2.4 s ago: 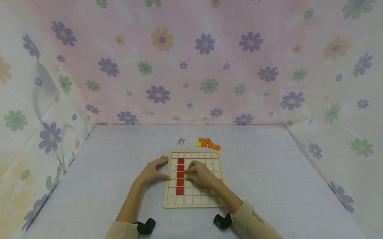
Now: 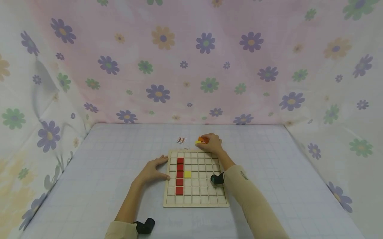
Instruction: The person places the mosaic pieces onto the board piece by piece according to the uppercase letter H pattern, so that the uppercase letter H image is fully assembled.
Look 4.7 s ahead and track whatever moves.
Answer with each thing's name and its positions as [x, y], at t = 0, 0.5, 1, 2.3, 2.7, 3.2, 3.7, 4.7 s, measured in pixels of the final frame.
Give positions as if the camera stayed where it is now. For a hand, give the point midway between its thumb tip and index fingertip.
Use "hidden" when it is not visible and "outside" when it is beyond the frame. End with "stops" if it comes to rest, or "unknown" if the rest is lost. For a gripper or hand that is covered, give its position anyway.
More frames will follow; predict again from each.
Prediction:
yellow square tile: [199, 142] [202, 139] [202, 139] [204, 155] [198, 171] [193, 177] [189, 177] [188, 175]
right hand: [203, 141] [207, 139] [206, 138] [208, 156] [201, 171] [196, 179] [191, 182] [192, 179]

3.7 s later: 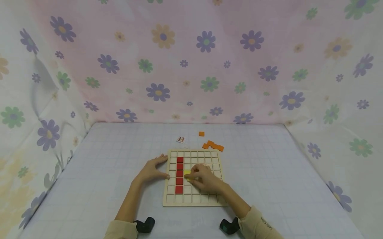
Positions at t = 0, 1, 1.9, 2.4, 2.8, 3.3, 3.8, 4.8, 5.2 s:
right hand: [191, 181] [192, 178] [195, 174] [195, 174] [197, 175] [198, 175] [207, 157] [208, 136] [205, 135]

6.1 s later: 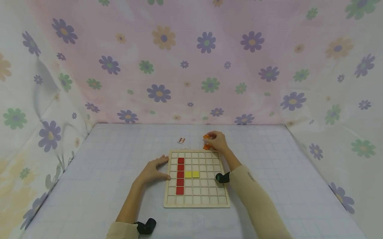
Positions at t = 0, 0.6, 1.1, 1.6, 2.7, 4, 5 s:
orange square tile: [206, 137] [202, 152] [199, 163] [199, 163] [199, 164] [202, 162] [202, 161]
right hand: [209, 137] [206, 154] [202, 164] [202, 164] [201, 165] [204, 163] [204, 161]

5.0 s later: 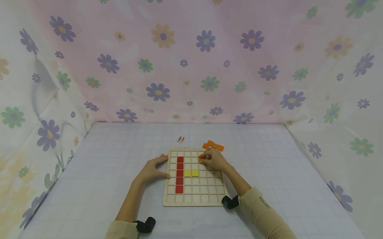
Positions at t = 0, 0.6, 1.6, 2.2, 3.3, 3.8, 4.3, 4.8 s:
orange square tile: [221, 147] [221, 147] [221, 147] [222, 148] [213, 159] [205, 163] [203, 165] [202, 166]
right hand: [203, 160] [204, 159] [224, 148] [223, 149] [215, 159] [206, 164] [205, 165] [205, 167]

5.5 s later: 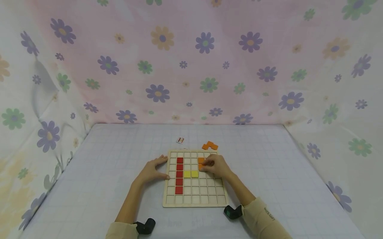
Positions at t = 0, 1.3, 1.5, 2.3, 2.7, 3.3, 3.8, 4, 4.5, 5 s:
orange square tile: [215, 147] [215, 147] [214, 147] [215, 147] [215, 146] [219, 144] [217, 147] [212, 155] [204, 173] [203, 174]
right hand: [205, 168] [218, 146] [218, 147] [218, 150] [218, 146] [222, 144] [221, 149] [217, 156] [208, 173] [205, 175]

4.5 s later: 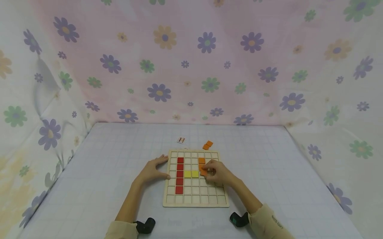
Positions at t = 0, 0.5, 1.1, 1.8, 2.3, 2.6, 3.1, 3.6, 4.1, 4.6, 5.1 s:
orange square tile: [209, 143] [209, 143] [209, 143] [209, 143] [209, 143] [209, 143] [209, 143] [218, 144] [217, 146] [209, 168] [205, 178]
right hand: [208, 173] [205, 175] [200, 175] [206, 176] [212, 166] [218, 148] [213, 144] [222, 144] [222, 149] [215, 169] [209, 179]

